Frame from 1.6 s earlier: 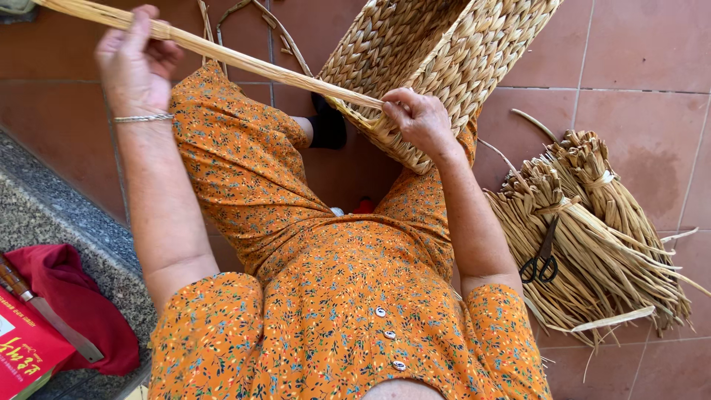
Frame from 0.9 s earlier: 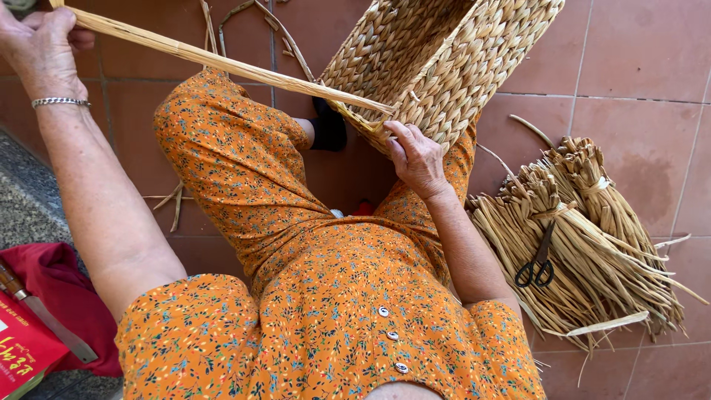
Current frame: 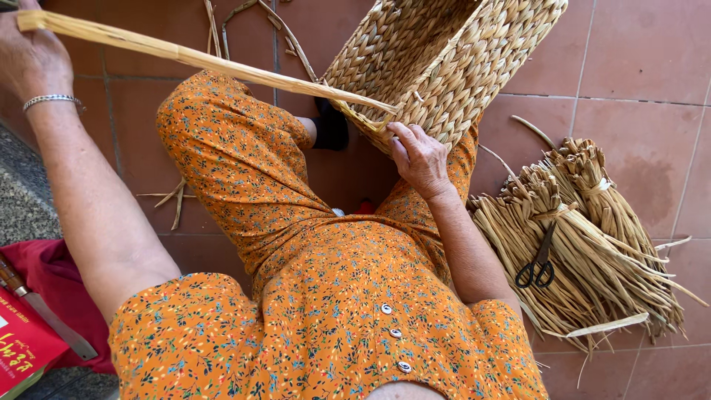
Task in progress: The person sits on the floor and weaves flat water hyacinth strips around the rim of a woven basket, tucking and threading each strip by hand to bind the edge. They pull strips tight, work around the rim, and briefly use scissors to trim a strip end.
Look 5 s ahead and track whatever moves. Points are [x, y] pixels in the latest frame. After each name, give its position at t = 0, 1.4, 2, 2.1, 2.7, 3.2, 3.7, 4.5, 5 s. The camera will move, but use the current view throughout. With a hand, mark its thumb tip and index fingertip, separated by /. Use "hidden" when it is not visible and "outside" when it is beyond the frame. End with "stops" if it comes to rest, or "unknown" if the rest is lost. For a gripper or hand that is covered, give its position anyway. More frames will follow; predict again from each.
woven rectangular basket: [438, 53] [441, 58] [440, 55] [441, 56] [441, 55] [440, 60] [439, 63] [438, 63] [431, 73]
long flat water hyacinth strip: [206, 61] [387, 52] [412, 6] [413, 5] [430, 3] [406, 135] [446, 203] [414, 149] [402, 192]
left hand: outside [389, 113]/[380, 105] [388, 111]/[386, 102] [387, 108]/[386, 100] [387, 95]/[387, 110] [389, 117]/[385, 112] [390, 124]/[391, 111] [388, 118]/[381, 121] [386, 121]/[379, 121]
right hand: [392, 140]/[392, 125] [395, 131]/[398, 120] [392, 126]/[399, 122] [393, 126]/[400, 121] [408, 128]/[409, 129] [470, 222]/[471, 224] [512, 288]/[518, 294] [413, 154]/[416, 155] [388, 171]/[399, 186]

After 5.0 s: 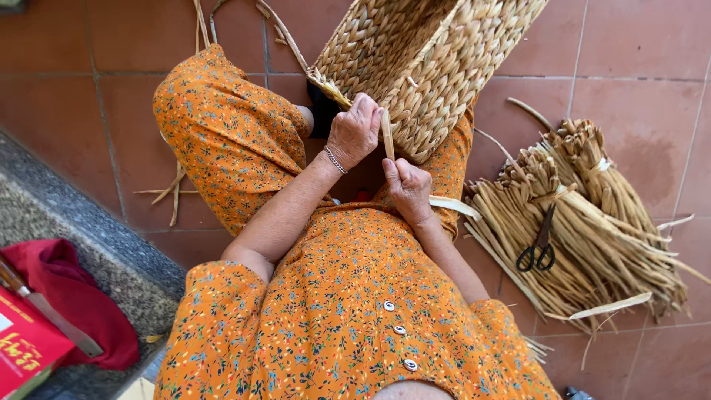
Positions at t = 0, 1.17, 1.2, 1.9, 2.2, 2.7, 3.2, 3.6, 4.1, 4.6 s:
woven rectangular basket: [424, 58] [364, 63] [365, 68] [411, 68] [418, 62] [418, 63] [418, 64] [417, 65] [422, 57] [432, 51]
long flat water hyacinth strip: [400, 180] [361, 183] [365, 185] [401, 179] [404, 172] [405, 176] [402, 174] [405, 180] [423, 156] [409, 121]
black scissors: [541, 241] [512, 244] [512, 245] [491, 235] [445, 140] [424, 113] [447, 128] [527, 216] [519, 239] [533, 231]
left hand: [381, 109]/[374, 110] [294, 88]/[303, 70] [298, 89]/[309, 70] [370, 87]/[374, 83] [382, 88]/[387, 82] [379, 93]/[387, 88] [382, 90]/[387, 84] [383, 85]/[382, 95] [393, 61]/[396, 78] [389, 108]/[387, 96]
right hand: [385, 160]/[396, 174] [496, 264]/[524, 258] [496, 267]/[522, 261] [477, 228]/[501, 222] [425, 166]/[462, 136] [413, 141]/[430, 101] [428, 131]/[457, 108] [529, 206]/[542, 208] [507, 221]/[519, 228] [419, 132]/[428, 121]

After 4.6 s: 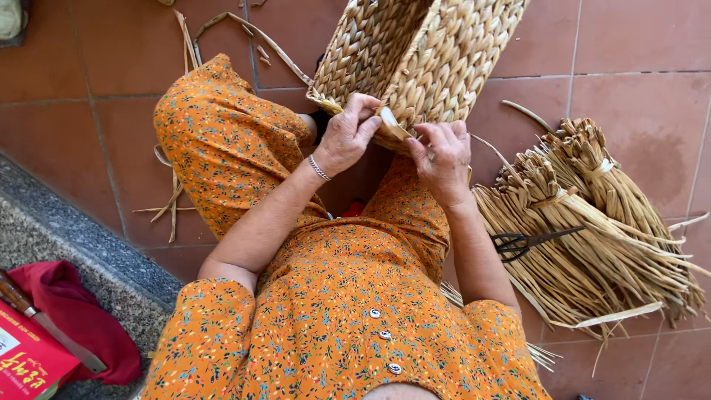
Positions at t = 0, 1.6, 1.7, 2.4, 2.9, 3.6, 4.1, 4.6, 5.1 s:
long flat water hyacinth strip: [398, 129] [264, 61] [265, 61] [239, 60] [232, 59] [370, 9] [433, 5] outside outside
left hand: [378, 117]/[375, 105] [182, 20]/[196, 27] [166, 16]/[172, 23] [106, 25]/[107, 15] outside/[124, 2] [373, 93]/[363, 80] [383, 107]/[382, 94] [382, 106]/[385, 98] [385, 99]/[388, 97]
right hand: [408, 140]/[417, 128] [393, 114]/[392, 90] [393, 117]/[397, 87] [397, 136]/[392, 117] [397, 134]/[393, 114] [393, 136]/[392, 114] [396, 123]/[397, 111] [391, 118]/[397, 113] [433, 126]/[431, 128]

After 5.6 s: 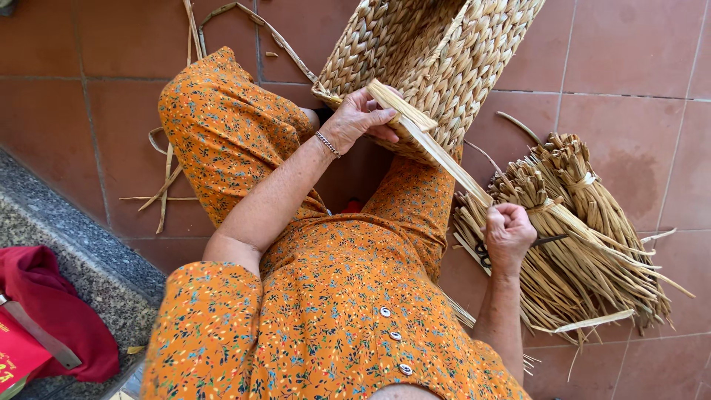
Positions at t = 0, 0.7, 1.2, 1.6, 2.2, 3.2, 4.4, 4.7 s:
woven rectangular basket: [427, 60] [425, 64] [424, 63] [421, 64] [420, 70] [419, 69] [379, 93] [385, 94]
long flat water hyacinth strip: [428, 140] [449, 166] [462, 200] [417, 152] [404, 158] [354, 185] [369, 85] [328, 25]
left hand: [391, 111]/[396, 98] [392, 120]/[397, 103] [395, 108]/[396, 111] [393, 118]/[389, 115] [399, 115]/[389, 115] [373, 121]/[380, 107] [400, 79]/[423, 79] [330, 22]/[332, 25]
right hand: [496, 207]/[495, 207] [543, 254]/[540, 256] [533, 273]/[541, 273] [427, 154]/[429, 146] [399, 160]/[412, 175] [368, 181]/[374, 183] [475, 143]/[502, 113] [483, 120]/[493, 95]

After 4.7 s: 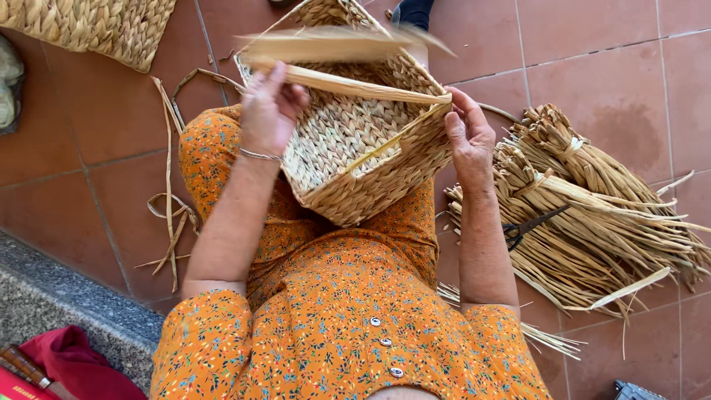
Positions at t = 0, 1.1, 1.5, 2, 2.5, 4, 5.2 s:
long flat water hyacinth strip: [278, 67] [256, 63] [324, 55] [377, 58] [383, 56] [429, 123] [435, 190]
left hand: [279, 63]/[282, 66] [132, 26]/[110, 30] [354, 74]/[359, 72] [419, 110]/[411, 91] [428, 110]/[427, 100] [419, 96]/[419, 86] [427, 127]/[419, 115]
right hand: [445, 114]/[449, 87] [433, 114]/[442, 99] [435, 118]/[454, 116] [432, 122]/[442, 121] [433, 127]/[440, 118] [496, 220]/[499, 222] [426, 144]/[436, 146]

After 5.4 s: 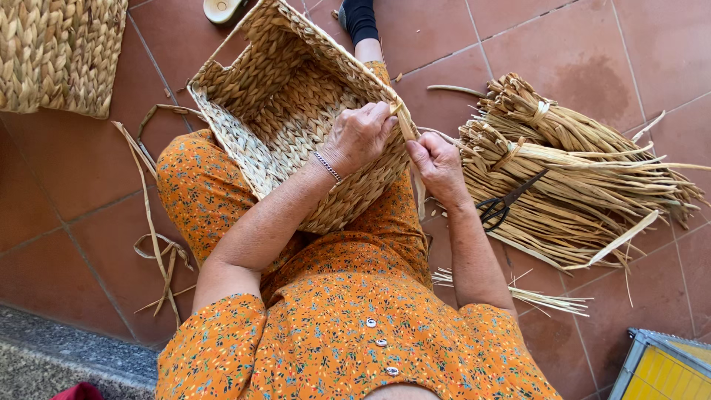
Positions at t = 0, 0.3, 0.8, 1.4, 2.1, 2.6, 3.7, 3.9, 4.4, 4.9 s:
long flat water hyacinth strip: [416, 164] [433, 168] [405, 147] [337, 42] outside outside [300, 25] [301, 23] [328, 12] [337, 5]
left hand: [393, 118]/[387, 114] [393, 115]/[389, 110] [392, 92]/[396, 85] [320, 16]/[322, 24] outside outside [380, 94]/[378, 79] [384, 100]/[379, 83] [392, 106]/[390, 91] [392, 103]/[390, 100]
right hand: [408, 144]/[416, 155] [424, 144]/[427, 158] [423, 111]/[407, 112] [385, 100]/[385, 99] [390, 108]/[391, 98] [391, 103]/[394, 95] [394, 112]/[404, 99] [393, 111]/[406, 98] [399, 114]/[407, 110] [391, 118]/[400, 114]

